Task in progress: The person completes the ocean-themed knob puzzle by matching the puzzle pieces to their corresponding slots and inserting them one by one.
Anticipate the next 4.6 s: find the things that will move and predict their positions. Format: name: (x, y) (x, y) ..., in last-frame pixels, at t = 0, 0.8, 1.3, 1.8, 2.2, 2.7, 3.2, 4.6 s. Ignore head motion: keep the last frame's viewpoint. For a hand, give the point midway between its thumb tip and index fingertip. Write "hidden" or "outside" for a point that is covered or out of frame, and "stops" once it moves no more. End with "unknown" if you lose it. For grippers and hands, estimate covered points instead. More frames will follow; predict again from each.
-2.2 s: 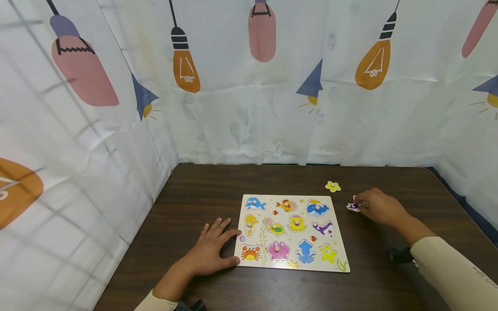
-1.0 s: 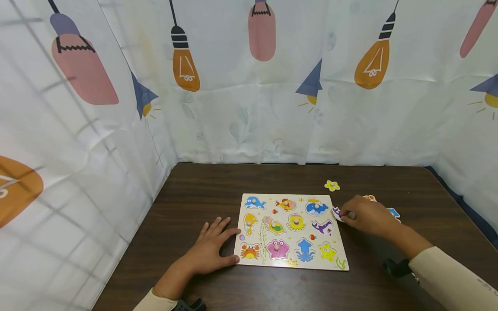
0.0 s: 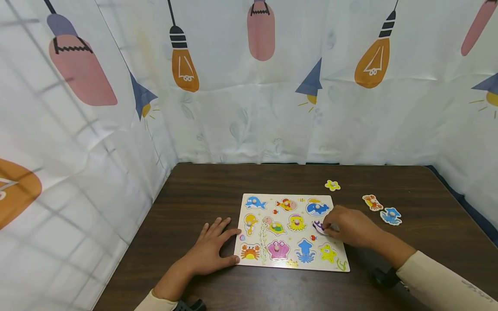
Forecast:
orange crab puzzle piece: (373, 202) (373, 202) (373, 202) (373, 202) (373, 202) (371, 201) (369, 203) (326, 212)
right hand: (320, 235) (318, 236) (333, 226) (350, 214) (358, 209) (364, 203) (365, 204) (322, 220)

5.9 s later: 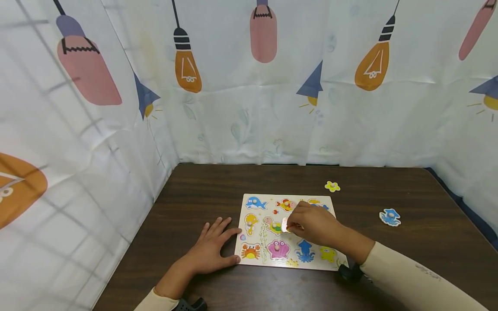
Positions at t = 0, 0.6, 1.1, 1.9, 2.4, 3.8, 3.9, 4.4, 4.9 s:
orange crab puzzle piece: (290, 225) (275, 234) (263, 239) (250, 249) stops
right hand: (283, 233) (268, 240) (256, 246) (244, 253) (241, 255) (273, 231) (279, 227) (312, 218) (346, 217)

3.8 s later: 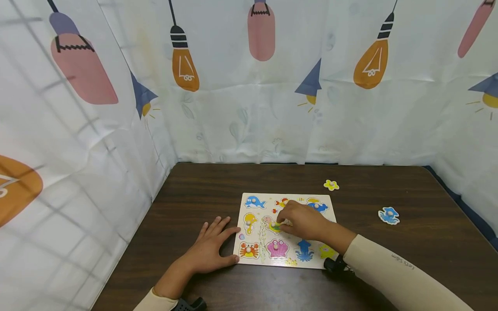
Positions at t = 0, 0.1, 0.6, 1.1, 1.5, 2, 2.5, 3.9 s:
blue squid puzzle piece: (389, 215) (389, 215) (389, 215) (389, 215) (389, 215) (388, 215) (385, 218) (331, 240)
right hand: (272, 230) (278, 227) (311, 217) (345, 216) (367, 216) (383, 217) (381, 221) (323, 242)

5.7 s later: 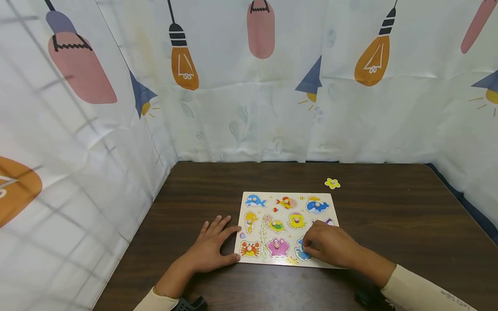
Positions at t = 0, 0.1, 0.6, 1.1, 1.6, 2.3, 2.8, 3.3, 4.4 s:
yellow starfish puzzle piece: (332, 183) (332, 183) (332, 183) (332, 183) (332, 183) (331, 184) (334, 189) (337, 199) (331, 227)
right hand: (298, 253) (300, 251) (320, 219) (327, 202) (329, 189) (327, 183) (330, 191) (334, 202) (328, 236)

